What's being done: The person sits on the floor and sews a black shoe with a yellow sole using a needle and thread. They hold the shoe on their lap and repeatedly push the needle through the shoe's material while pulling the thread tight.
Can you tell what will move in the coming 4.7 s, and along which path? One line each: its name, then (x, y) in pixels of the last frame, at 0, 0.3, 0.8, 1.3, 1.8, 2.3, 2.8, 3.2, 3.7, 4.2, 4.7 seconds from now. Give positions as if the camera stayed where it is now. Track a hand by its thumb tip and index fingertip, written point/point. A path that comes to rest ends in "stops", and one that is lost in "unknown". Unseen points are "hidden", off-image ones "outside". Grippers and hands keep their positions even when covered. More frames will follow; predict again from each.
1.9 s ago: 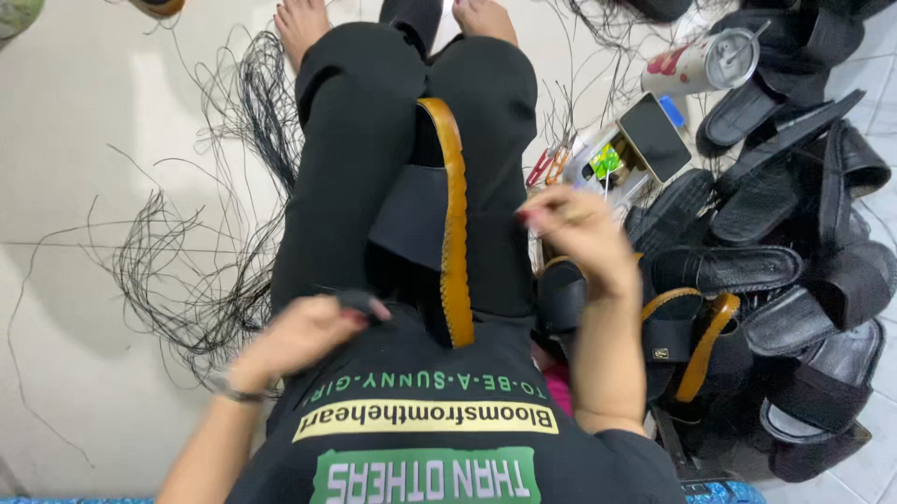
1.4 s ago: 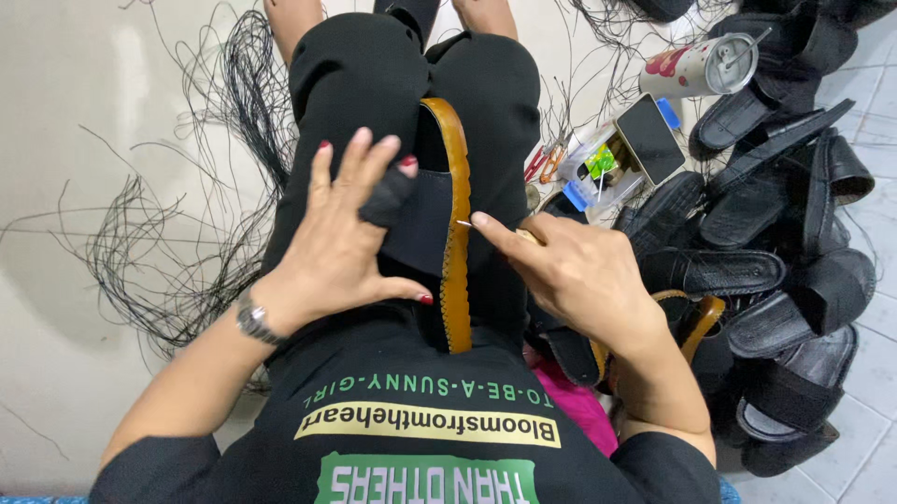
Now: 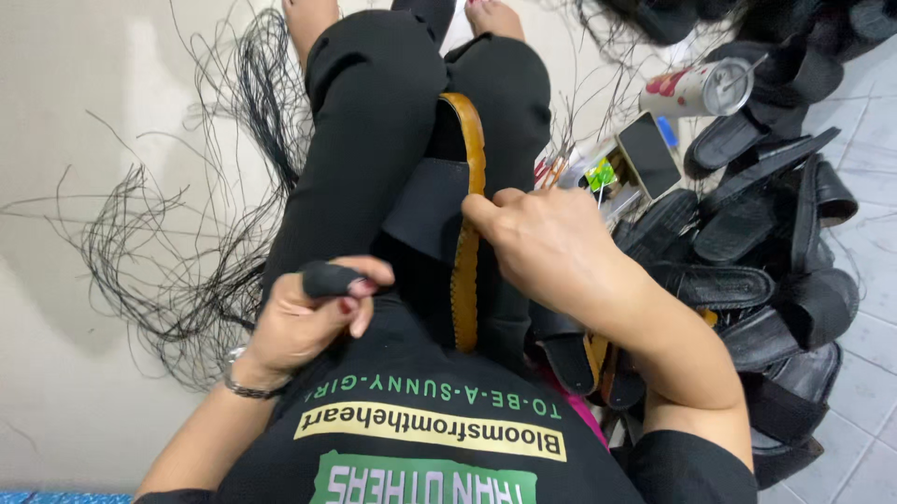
wooden-handled sewing awl: hidden (542, 222) (565, 241) (585, 258) (566, 247) (842, 261) (527, 239) (535, 241) (636, 212) (546, 220) (526, 223)
black sewing thread: hidden (424, 274) (469, 251) (511, 230) (518, 207) (519, 197) (494, 217) (488, 214) hidden hidden hidden
left hand: (374, 299)/(378, 285) (417, 293)/(422, 274) (436, 259)/(428, 245) (336, 250)/(324, 228) (350, 252)/(339, 230) (186, 254)/(179, 248) (378, 303)/(371, 301) (389, 291)/(345, 308) (212, 216)/(184, 237) (455, 291)/(451, 173) (465, 286)/(433, 199)
right hand: (503, 222)/(488, 214) (435, 286)/(427, 280) (503, 218)/(509, 223) (538, 261)/(553, 213) (546, 238)/(541, 217) (841, 256)/(861, 248) (498, 234)/(502, 206) (495, 218)/(499, 232) (628, 228)/(627, 180) (533, 235)/(504, 200) (534, 247)/(494, 198)

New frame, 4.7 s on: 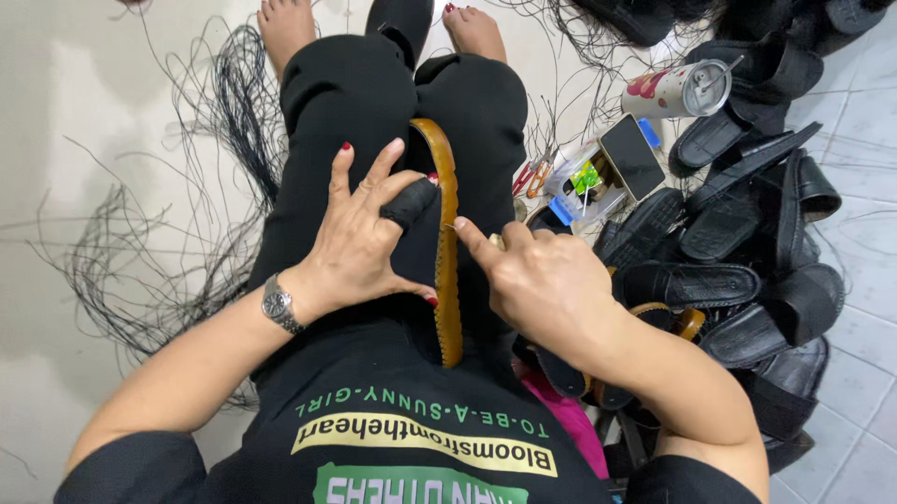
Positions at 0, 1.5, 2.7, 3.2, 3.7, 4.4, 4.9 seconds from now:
wooden-handled sewing awl: (496, 242) (484, 244) (648, 217) (507, 265) (519, 243) (510, 236) (510, 240)
black sewing thread: hidden hidden (482, 211) (467, 228) (469, 219) hidden hidden
left hand: (441, 305)/(405, 220) (402, 285)/(401, 278) (208, 279)/(201, 283) (356, 289)/(332, 302) (364, 308)/(327, 327) (366, 288)/(318, 180) (452, 302)/(403, 235)
right hand: (505, 266)/(464, 219) (499, 257)/(484, 238) (630, 186)/(621, 185) (477, 246)/(471, 233) (476, 221)/(477, 229) (501, 246)/(464, 214) (498, 249)/(467, 210)

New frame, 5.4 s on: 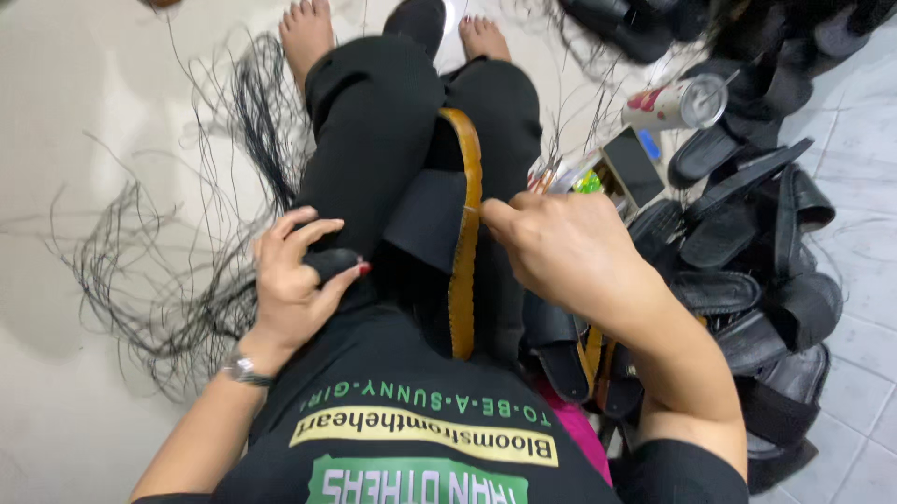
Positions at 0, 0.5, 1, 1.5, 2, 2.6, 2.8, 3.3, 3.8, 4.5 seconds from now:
wooden-handled sewing awl: (527, 220) (528, 224) (488, 200) (527, 215) hidden hidden hidden (533, 242) (655, 236) (540, 226)
black sewing thread: hidden (412, 275) hidden hidden hidden hidden (500, 189) (499, 193) (499, 196) (489, 214)
left hand: (368, 263)/(348, 253) (409, 292)/(410, 276) (434, 261)/(420, 245) (410, 255)/(389, 263) (411, 256)/(381, 261) (426, 261)/(420, 249) (378, 266)/(371, 250) (328, 257)/(321, 238) (227, 257)/(213, 245) (363, 278)/(358, 233)
right hand: (506, 233)/(496, 222) (417, 287)/(413, 283) (487, 210)/(486, 200) (528, 229)/(493, 203) (501, 233)/(485, 203) (490, 212)/(490, 210) (579, 258)/(565, 231) (493, 254)/(494, 253) (660, 197)/(638, 183) (499, 219)/(500, 219)

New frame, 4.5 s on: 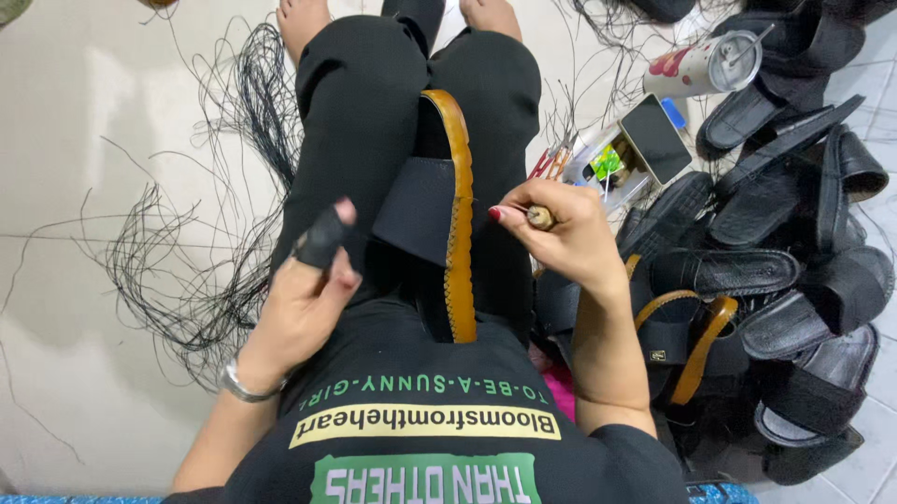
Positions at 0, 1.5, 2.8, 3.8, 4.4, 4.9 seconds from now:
wooden-handled sewing awl: (537, 217) (537, 199) (533, 226) (572, 250) (613, 222) outside
black sewing thread: (486, 206) hidden (393, 270) (502, 215) (521, 198) (509, 199)
left hand: (361, 277)/(355, 231) (446, 292)/(439, 150) (392, 311)/(397, 292) (333, 251)/(324, 233) (343, 246)/(326, 224) (154, 283)/(127, 277)
right hand: (496, 211)/(497, 210) (521, 218)/(482, 184) (399, 306)/(393, 298) (577, 266)/(562, 247) (567, 226)/(566, 226) (878, 193)/(877, 214)

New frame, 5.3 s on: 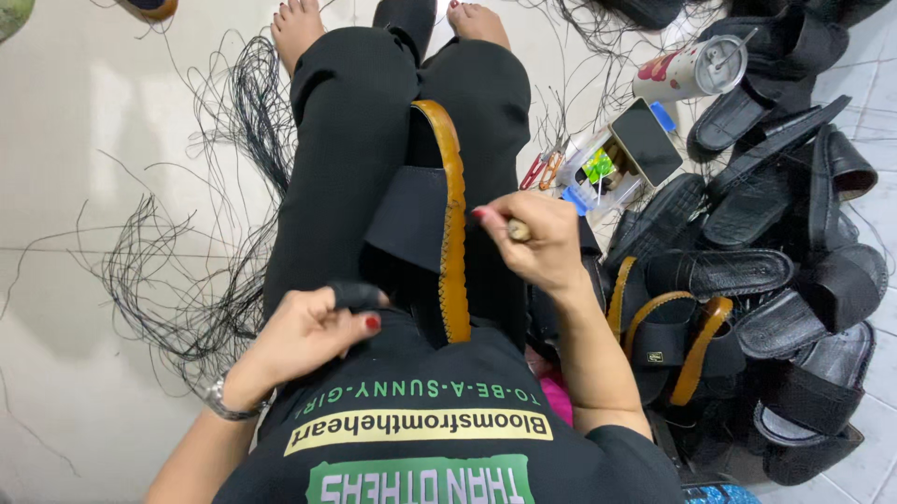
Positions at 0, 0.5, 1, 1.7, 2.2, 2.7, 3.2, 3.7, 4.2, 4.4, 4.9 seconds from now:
black sandal with yellow sole: (428, 223) (428, 223) (424, 240) (412, 243) (428, 221) (428, 221) (427, 228) (437, 229) (440, 228) (436, 228) (433, 225)
wooden-handled sewing awl: (517, 230) (516, 206) (465, 158) (617, 238) (578, 241) (521, 246) (523, 247) (522, 258) (515, 260) (469, 243) (469, 277)
left hand: (375, 322)/(379, 309) (385, 320)/(362, 339) (239, 249)/(211, 215) (360, 322)/(332, 256) (167, 91)/(175, 33) (218, 104)/(157, 46) (448, 166)/(404, 116) (463, 166)/(395, 121) (469, 165)/(399, 118) (466, 166)/(393, 120) (388, 239)/(426, 232)
right hand: (484, 213)/(481, 211) (471, 196)/(477, 208) (451, 138)/(437, 90) (581, 239)/(579, 235) (528, 217)/(528, 204) (529, 262)/(513, 220) (517, 262)/(473, 218) (524, 288)/(478, 221) (523, 286)/(480, 216) (464, 248)/(480, 212) (456, 283)/(471, 250)

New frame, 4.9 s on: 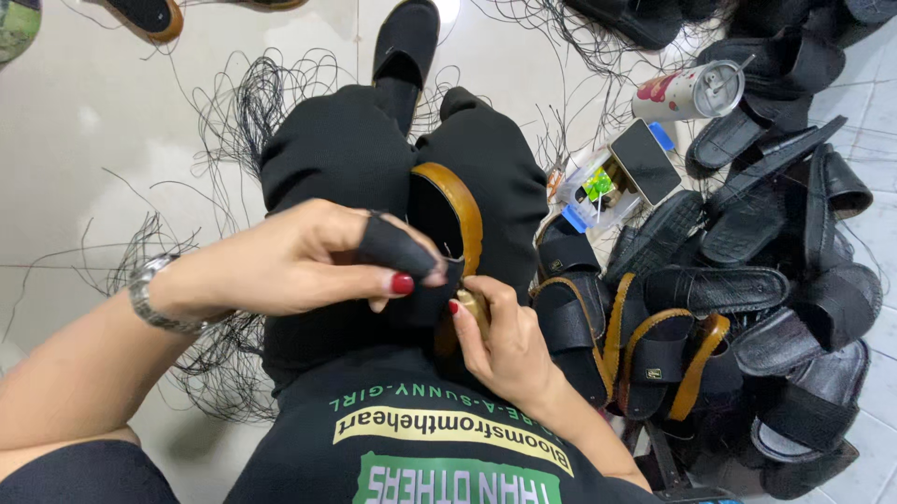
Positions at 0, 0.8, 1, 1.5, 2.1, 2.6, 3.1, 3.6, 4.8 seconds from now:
black sandal with yellow sole: (442, 249) (442, 249) (442, 249) (442, 249) (442, 249) (442, 249) (442, 249) (445, 247) (424, 229)
wooden-handled sewing awl: (474, 308) (547, 343) (536, 297) (536, 364) (497, 303) (893, 339) (525, 288) (513, 222) (465, 211)
black sewing thread: hidden (493, 290) (486, 279) (484, 308) (502, 270) (514, 244) (483, 265) hidden hidden
left hand: (400, 283)/(435, 275) (417, 214)/(430, 196) (420, 223)/(439, 198) (425, 227)/(445, 205) (433, 236)/(430, 228) (309, 174)/(297, 177) (396, 275)/(347, 287) (381, 212)/(386, 235) (418, 285)/(399, 290)
right hand: (460, 311)/(475, 280) (538, 352)/(534, 332) (500, 292)/(517, 273) (502, 344)/(498, 338) (502, 282)/(492, 259) (869, 316)/outside (486, 273)/(490, 275) (487, 202)/(497, 183) (439, 187)/(450, 137)

